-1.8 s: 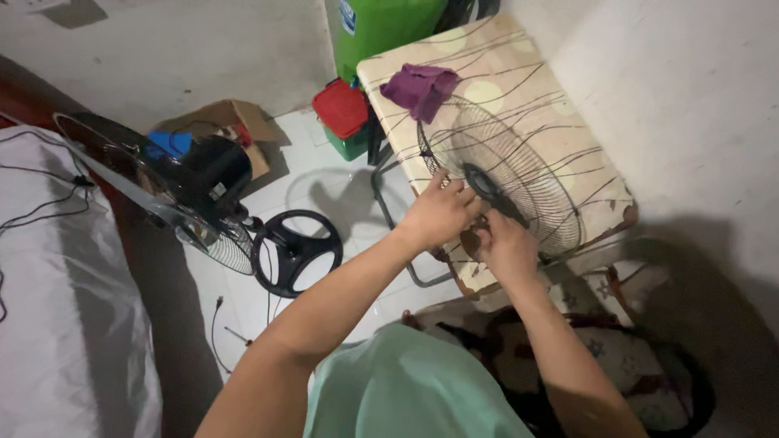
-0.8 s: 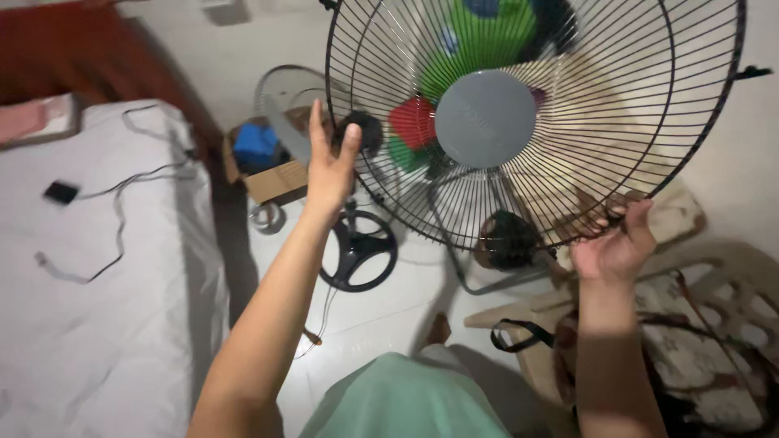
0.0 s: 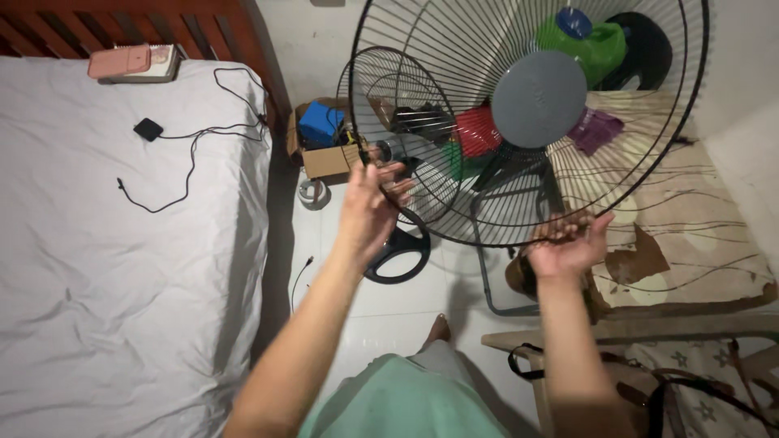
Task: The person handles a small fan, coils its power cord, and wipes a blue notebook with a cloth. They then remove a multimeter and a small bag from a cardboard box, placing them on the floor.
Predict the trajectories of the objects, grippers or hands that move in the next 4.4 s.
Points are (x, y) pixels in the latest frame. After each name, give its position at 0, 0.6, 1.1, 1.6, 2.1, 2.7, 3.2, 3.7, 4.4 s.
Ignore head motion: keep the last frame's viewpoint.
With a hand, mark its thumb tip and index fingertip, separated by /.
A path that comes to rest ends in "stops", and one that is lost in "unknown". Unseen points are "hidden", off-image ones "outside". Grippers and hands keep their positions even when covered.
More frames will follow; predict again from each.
round wire fan grille with gray center cap: (533, 95) (409, 222) (380, 177) (375, 133) (356, 132) (362, 134) (362, 133) (363, 133) (368, 138)
left hand: (369, 168)/(377, 165) (357, 139)/(336, 167) (375, 86)/(364, 92) (322, 57)/(311, 39) (292, 59)/(292, 80) (305, 68)/(302, 87) (307, 68)/(303, 88) stops
right hand: (616, 210)/(586, 229) (468, 241)/(476, 236) (482, 177)/(473, 195) (478, 135)/(467, 154) (414, 149)/(461, 119) (414, 145)/(457, 134) (419, 143)/(462, 135) (414, 146)/(458, 139) (428, 151)/(466, 135)

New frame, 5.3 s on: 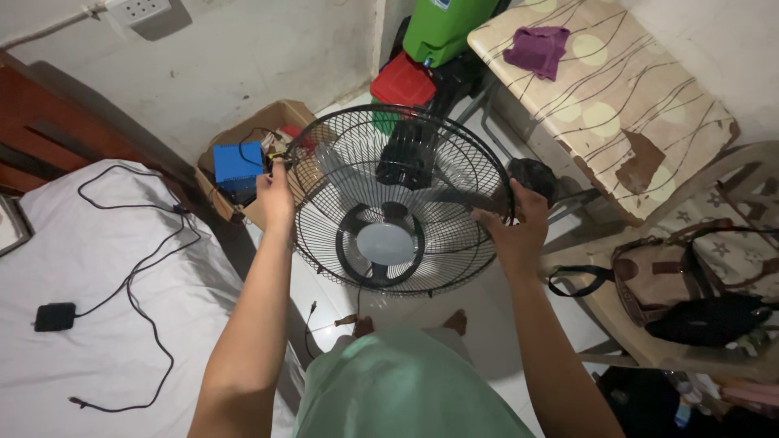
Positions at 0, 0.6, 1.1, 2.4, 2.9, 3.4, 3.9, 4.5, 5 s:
round wire fan grille with gray center cap: (391, 219) (391, 217) (398, 213) (396, 203) (397, 203) (397, 205) (396, 204) stops
left hand: (277, 160)/(282, 182) (280, 160)/(285, 178) (290, 163)/(291, 160) (289, 158)/(291, 152) (289, 155)/(300, 164) (289, 155)/(303, 168) (288, 155)/(302, 169) (288, 152)/(296, 164) (291, 149)/(299, 162)
right hand: (474, 213)/(511, 182) (470, 217)/(509, 184) (469, 218)/(516, 182) (466, 230)/(508, 207) (462, 230)/(515, 202) (461, 230)/(515, 196) (464, 233)/(536, 188) (467, 228)/(519, 182) (463, 229)/(520, 186)

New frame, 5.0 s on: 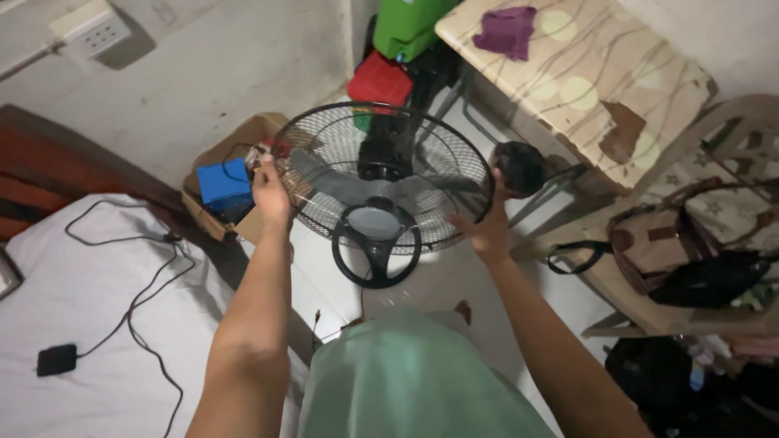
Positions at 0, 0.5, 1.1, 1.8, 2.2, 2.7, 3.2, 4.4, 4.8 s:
round wire fan grille with gray center cap: (377, 197) (386, 200) (384, 202) (384, 190) (389, 185) (391, 184) (385, 201) stops
left hand: (267, 159)/(278, 171) (268, 174)/(274, 172) (268, 183)/(273, 177) (251, 157)/(274, 150) (262, 164)/(273, 156) (265, 164)/(271, 150) (263, 170)/(270, 162) (266, 175)/(261, 169) (268, 194)/(271, 179)
right hand: (447, 220)/(498, 171) (460, 218)/(491, 180) (454, 218)/(490, 179) (459, 209)/(487, 172) (470, 205)/(512, 172) (470, 200)/(513, 172) (471, 219)/(509, 190) (457, 228)/(500, 200) (457, 227)/(499, 193)

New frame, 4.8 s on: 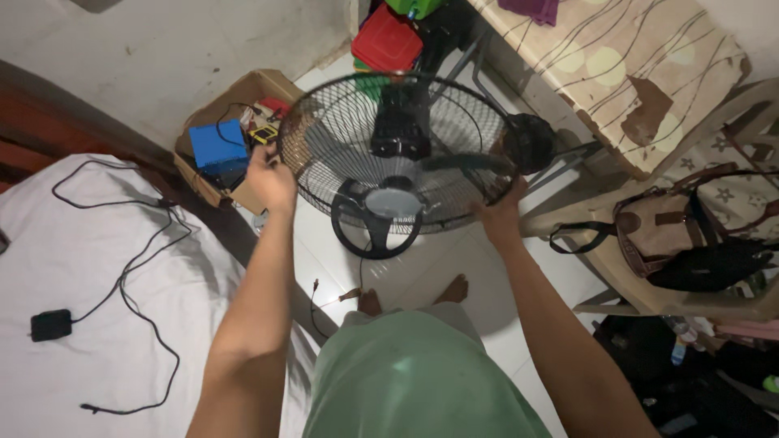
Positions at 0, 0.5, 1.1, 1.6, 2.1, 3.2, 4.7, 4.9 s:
round wire fan grille with gray center cap: (394, 178) (390, 171) (388, 169) (388, 167) (407, 183) (414, 184) (399, 149) (398, 150)
black stand fan with gray blades: (397, 158) (394, 153) (390, 154) (389, 152) (405, 169) (412, 170) (403, 130) (402, 135)
left hand: (274, 164)/(277, 149) (276, 158)/(278, 148) (386, 120)/(385, 91) (486, 165)/(492, 99) (531, 211)/(572, 142) (522, 177)/(572, 146) (302, 185)/(330, 187) (328, 194)/(338, 189)
right hand: (468, 203)/(513, 169) (507, 191)/(514, 172) (507, 205)/(486, 196) (487, 212)/(477, 209) (465, 228)/(464, 218) (497, 222)/(492, 198) (356, 101)/(391, 47) (348, 107)/(390, 49)

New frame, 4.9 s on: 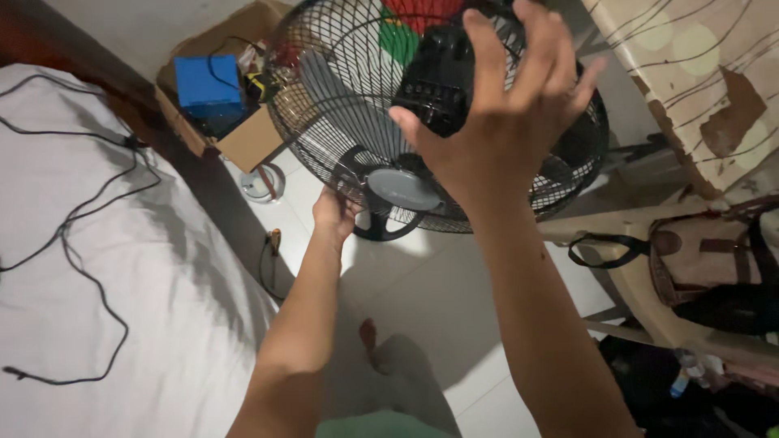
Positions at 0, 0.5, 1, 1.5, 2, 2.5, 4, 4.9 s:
round wire fan grille with gray center cap: (424, 136) (420, 138) (422, 131) (423, 123) (428, 180) stops
black stand fan with gray blades: (428, 116) (414, 116) (415, 112) (422, 108) (441, 96) stops
black fan power cord: (263, 270) (263, 270) (263, 270) (263, 270) (263, 270) (263, 270) (620, 231) (515, 79)
left hand: (332, 178)/(345, 174) (326, 184)/(340, 173) (336, 173)/(348, 165) (336, 175)/(345, 169) (390, 225)/(402, 222) (434, 200)/(443, 188) (477, 365)/(478, 345) (305, 42)/(317, 40)
right hand: (390, 106)/(473, 22) (390, 109)/(471, 15) (401, 121)/(472, 26) (405, 104)/(478, 20) (451, 255)/(452, 248) (460, 235)/(460, 226) outside (734, 191)/(725, 188)

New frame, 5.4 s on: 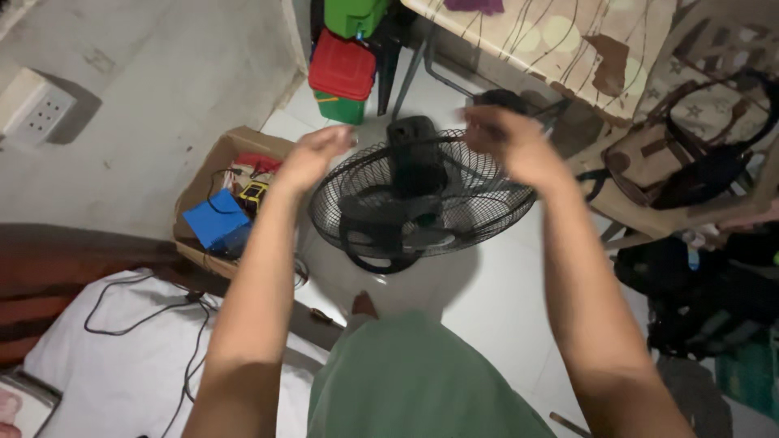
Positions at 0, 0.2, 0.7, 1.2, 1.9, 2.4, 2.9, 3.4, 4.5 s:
round wire fan grille with gray center cap: (426, 213) (420, 212) (405, 218) (431, 240) (444, 253) (426, 255) (429, 251) (492, 236) (674, 272)
black stand fan with gray blades: (419, 195) (417, 193) (404, 197) (412, 214) (418, 223) (405, 230) (408, 228) (469, 214) (632, 251)
left hand: (347, 143)/(354, 134) (390, 190)/(373, 141) (327, 222)/(282, 227) (373, 246)/(336, 252) (487, 233)/(450, 200) (474, 239)/(389, 242) (471, 238)/(384, 259) (566, 234)/(467, 204) outside/(764, 229)
right hand: (472, 140)/(470, 117) (405, 164)/(409, 132) (442, 159)/(424, 139) (518, 244)/(469, 176) (461, 182)/(437, 196) (410, 198)/(404, 194) (414, 194)/(415, 205) (525, 178)/(511, 194) (722, 227)/(701, 238)

